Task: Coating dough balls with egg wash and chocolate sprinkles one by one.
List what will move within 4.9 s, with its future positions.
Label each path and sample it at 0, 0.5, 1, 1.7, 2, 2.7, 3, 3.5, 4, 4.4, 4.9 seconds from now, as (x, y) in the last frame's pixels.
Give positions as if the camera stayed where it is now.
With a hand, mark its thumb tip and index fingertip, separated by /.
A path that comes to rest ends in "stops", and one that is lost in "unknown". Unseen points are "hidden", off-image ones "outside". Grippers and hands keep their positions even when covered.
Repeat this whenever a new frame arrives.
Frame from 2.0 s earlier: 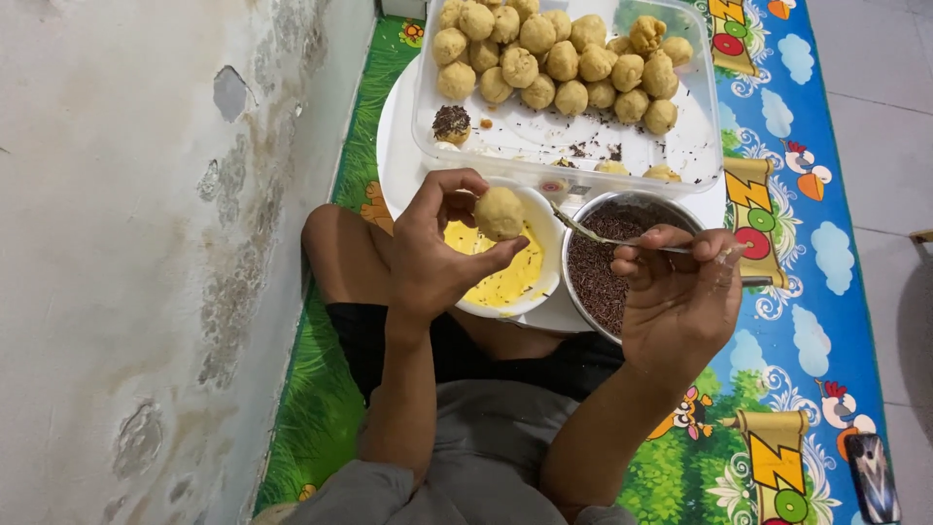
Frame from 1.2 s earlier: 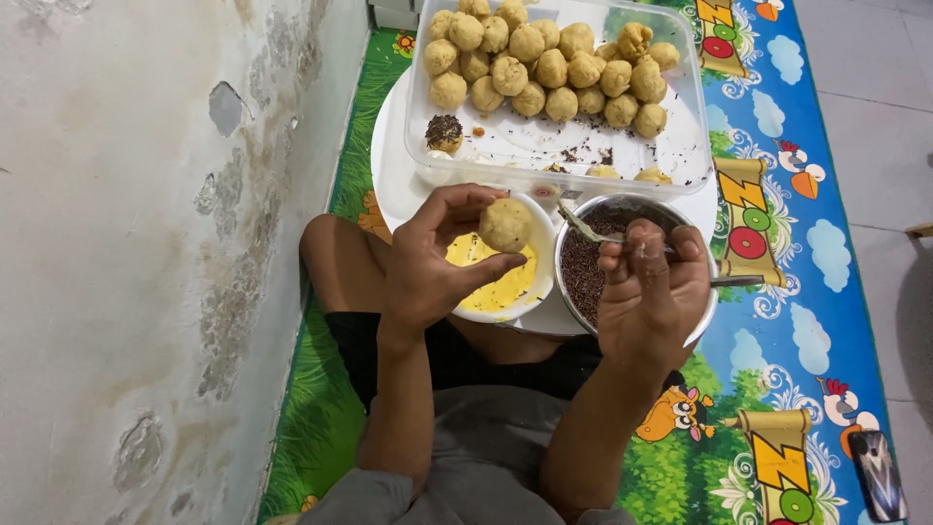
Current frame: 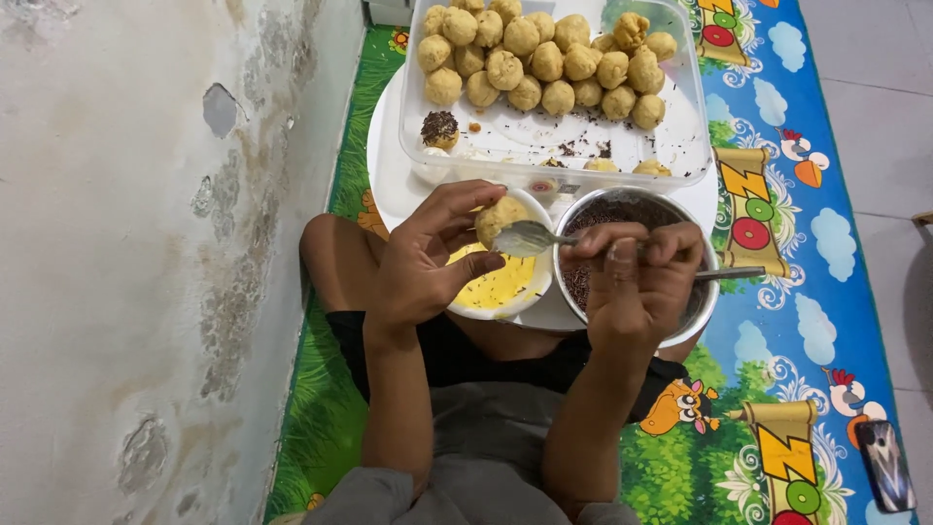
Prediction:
pale yellow dough ball: (501, 222) (458, 207) (462, 208) (492, 224) (485, 226) (486, 228) (483, 224) (481, 228) (439, 252) (446, 250) (452, 246)
metal spoon: (586, 242) (531, 246) (515, 275) (598, 262) (618, 248) (619, 260) (584, 267) (586, 267) (528, 256) (501, 256) (512, 249)
left hand: (509, 260)/(499, 191) (478, 241)/(453, 176) (481, 241)/(456, 177) (502, 258)/(488, 196) (490, 259)/(480, 199) (499, 265)/(477, 203) (496, 262)/(469, 203) (491, 267)/(472, 209) (443, 279)/(437, 225) (447, 278)/(442, 228) (455, 273)/(448, 221)
right hand: (630, 242)/(658, 259) (519, 242)/(538, 246) (512, 275)/(515, 268) (647, 269)/(677, 283) (662, 259)/(680, 283) (669, 280)/(692, 311) (628, 278)/(649, 311) (629, 280)/(650, 304) (523, 247)/(546, 253) (490, 238)/(503, 241) (515, 239)/(524, 241)

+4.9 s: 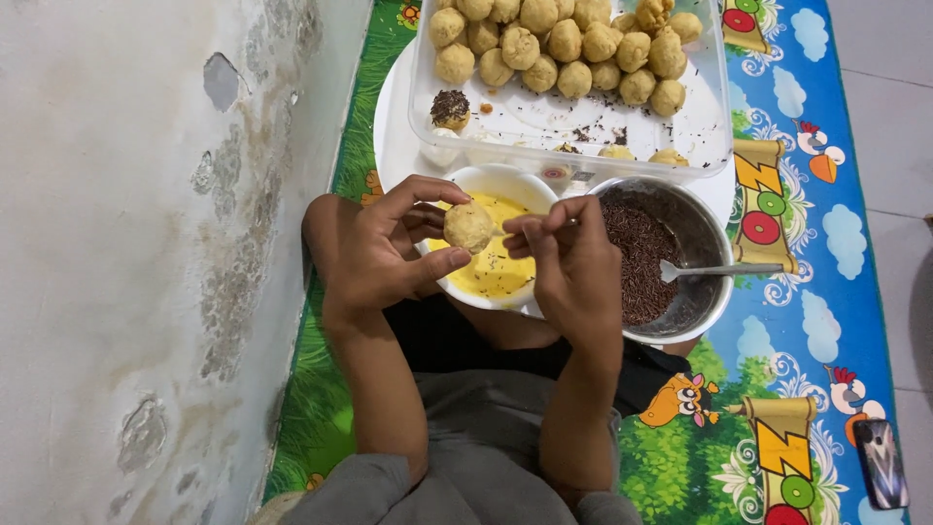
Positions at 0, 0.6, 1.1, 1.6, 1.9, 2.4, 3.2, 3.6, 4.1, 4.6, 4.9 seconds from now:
pale yellow dough ball: (468, 227) (474, 224) (508, 221) (502, 220) (501, 223) (501, 220) (457, 199) (467, 204) (468, 204) (492, 214) (495, 218)
metal spoon: (531, 233) (541, 265) (615, 259) (626, 260) (625, 248) (599, 248) (602, 232) (514, 233) (519, 276) (645, 263) (604, 253)
left hand: (470, 257)/(464, 201) (477, 256)/(471, 199) (507, 252)/(499, 196) (505, 253)/(493, 192) (505, 260)/(490, 198) (506, 259)/(491, 195) (459, 233)/(445, 168) (468, 238)/(452, 176) (468, 236)/(455, 178) (481, 231)/(484, 182) (487, 236)/(490, 187)
right hand: (535, 222)/(544, 225) (548, 254)/(564, 252) (670, 270)/(708, 279) (689, 276)/(715, 292) (670, 257)/(698, 274) (646, 252)/(672, 267) (625, 230)/(644, 241) (506, 231)/(507, 225) (509, 264)/(513, 253) (701, 271)/(722, 281) (652, 260)/(669, 272)

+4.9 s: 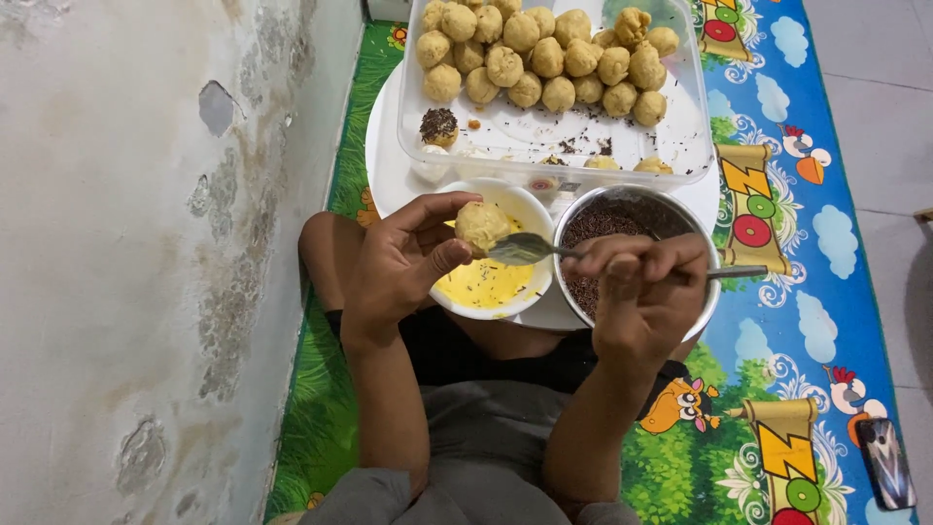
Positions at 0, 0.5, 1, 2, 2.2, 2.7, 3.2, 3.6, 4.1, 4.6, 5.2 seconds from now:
pale yellow dough ball: (481, 227) (486, 228) (478, 227) (466, 231) (457, 222) (456, 212) (418, 107) (452, 275) (438, 243) (437, 229) (446, 232)
metal spoon: (586, 257) (580, 268) (585, 279) (590, 248) (533, 276) (534, 279) (534, 279) (534, 279) (534, 279) (534, 279) (528, 234)
left hand: (474, 245)/(476, 198) (482, 261)/(476, 205) (481, 259)/(466, 199) (454, 244)/(466, 195) (445, 239)/(453, 189) (441, 237)/(451, 185) (416, 161)/(400, 62) (445, 309)/(447, 248) (428, 257)/(420, 217) (430, 247)/(417, 208) (441, 256)/(426, 216)
right hand: (632, 262)/(649, 273) (623, 279)/(637, 301) (625, 290)/(637, 315) (615, 243)/(627, 265) (516, 285)/(517, 273) unknown

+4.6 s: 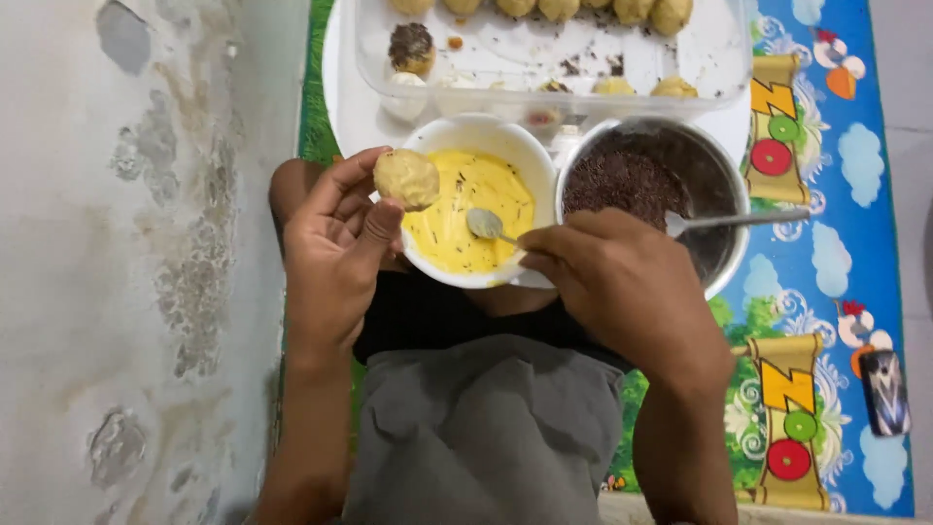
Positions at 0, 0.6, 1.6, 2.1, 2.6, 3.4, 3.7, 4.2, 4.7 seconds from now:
pale yellow dough ball: (407, 179) (416, 183) (401, 191) (396, 186) (385, 67) (427, 149) (445, 158) (479, 178) (479, 178)
metal spoon: (522, 244) (512, 189) (496, 237) (504, 252) (554, 211) (504, 264) (576, 222) (606, 220) (605, 223)
left hand: (397, 204)/(381, 154) (410, 215)/(393, 163) (393, 212)/(380, 166) (392, 210)/(375, 162) (357, 94)/(355, 41) (420, 167)/(409, 113) (434, 179)/(427, 124) (456, 196)/(464, 140) (452, 194)/(468, 137)
right hand: (540, 257)/(533, 232) (515, 199)/(512, 181) (488, 228)/(472, 225) (500, 234)/(480, 233) (554, 198)/(537, 198) (506, 254)/(484, 245) (629, 210)/(610, 214) (675, 219)/(695, 213) (682, 233)/(701, 238)

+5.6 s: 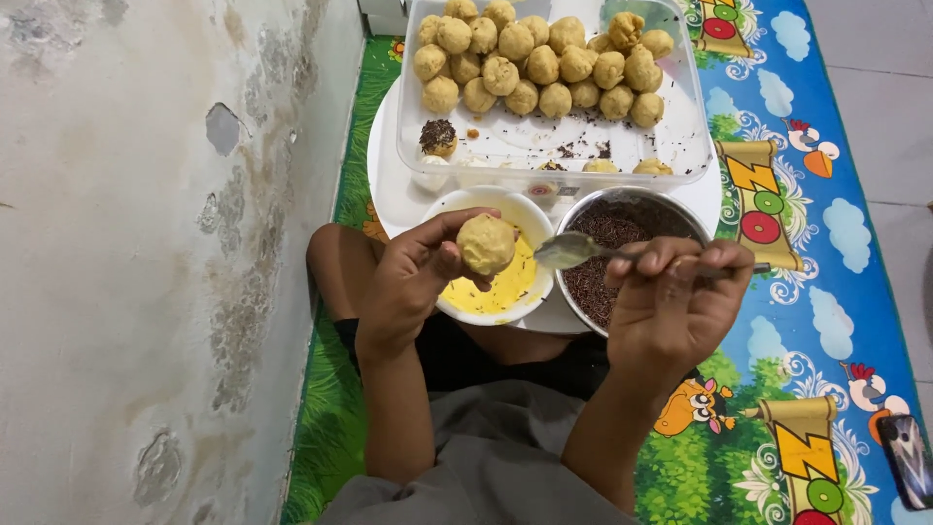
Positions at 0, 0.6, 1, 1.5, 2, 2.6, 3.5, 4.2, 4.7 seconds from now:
pale yellow dough ball: (485, 244) (453, 217) (454, 219) (480, 224) (494, 244) (493, 253) (455, 228) (448, 222) (487, 231)
metal spoon: (627, 257) (538, 245) (504, 287) (622, 263) (645, 246) (639, 245) (541, 254) (528, 281) (591, 266)
left hand: (452, 247)/(488, 210) (438, 230)/(438, 189) (441, 231)/(438, 190) (468, 239)/(471, 191) (474, 250)/(492, 208) (466, 252)/(493, 217) (432, 238)/(447, 198) (424, 231)/(440, 192) (458, 234)/(481, 201)
right hand: (687, 259)/(712, 258) (540, 244)/(541, 237) (484, 283)/(470, 273) (676, 264)/(652, 255) (722, 270)/(700, 254) (714, 272)/(696, 261) (541, 253)/(529, 247) (537, 265)/(522, 270) (675, 283)/(650, 281)

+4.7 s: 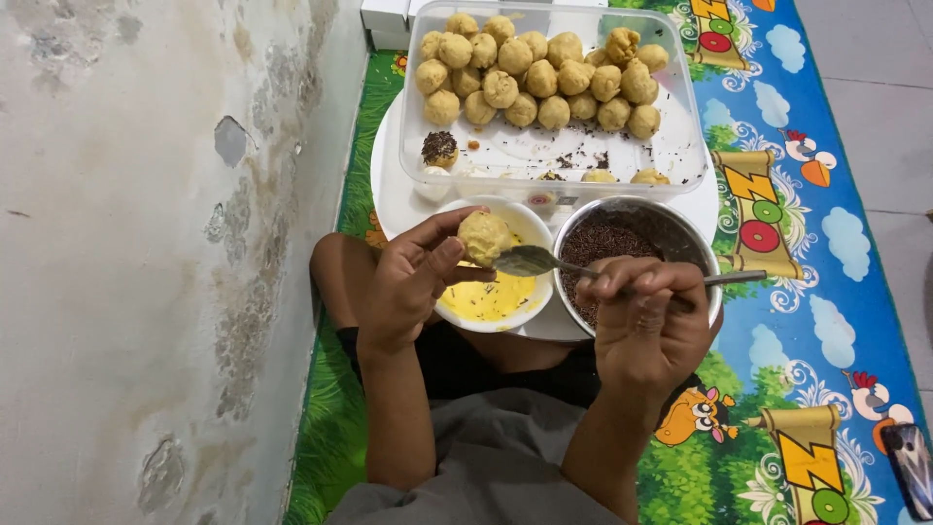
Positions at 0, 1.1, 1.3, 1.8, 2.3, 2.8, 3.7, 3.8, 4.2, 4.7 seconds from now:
pale yellow dough ball: (484, 238) (474, 238) (482, 239) (476, 239) (474, 239) (468, 238) (465, 216) (467, 218) (473, 224) (461, 228)
metal spoon: (586, 271) (604, 265) (566, 284) (577, 286) (611, 269) (606, 264) (550, 273) (555, 268) (587, 263) (588, 249)
left hand: (456, 240)/(479, 208) (441, 230)/(476, 202) (448, 233)/(481, 202) (441, 231)/(480, 207) (439, 229)/(480, 203) (440, 235)/(471, 205) (477, 242)/(442, 207) (478, 246)/(444, 210) (475, 252)/(447, 211) (457, 248)/(435, 211)
right hand: (669, 288)/(644, 285) (681, 287)/(667, 280) (635, 300)/(615, 301) (657, 309)/(637, 309) (678, 296)/(663, 291) (662, 291)/(644, 287) (584, 301)/(566, 289) (594, 294)/(578, 281) (632, 293)/(620, 277) (627, 279)/(618, 261)

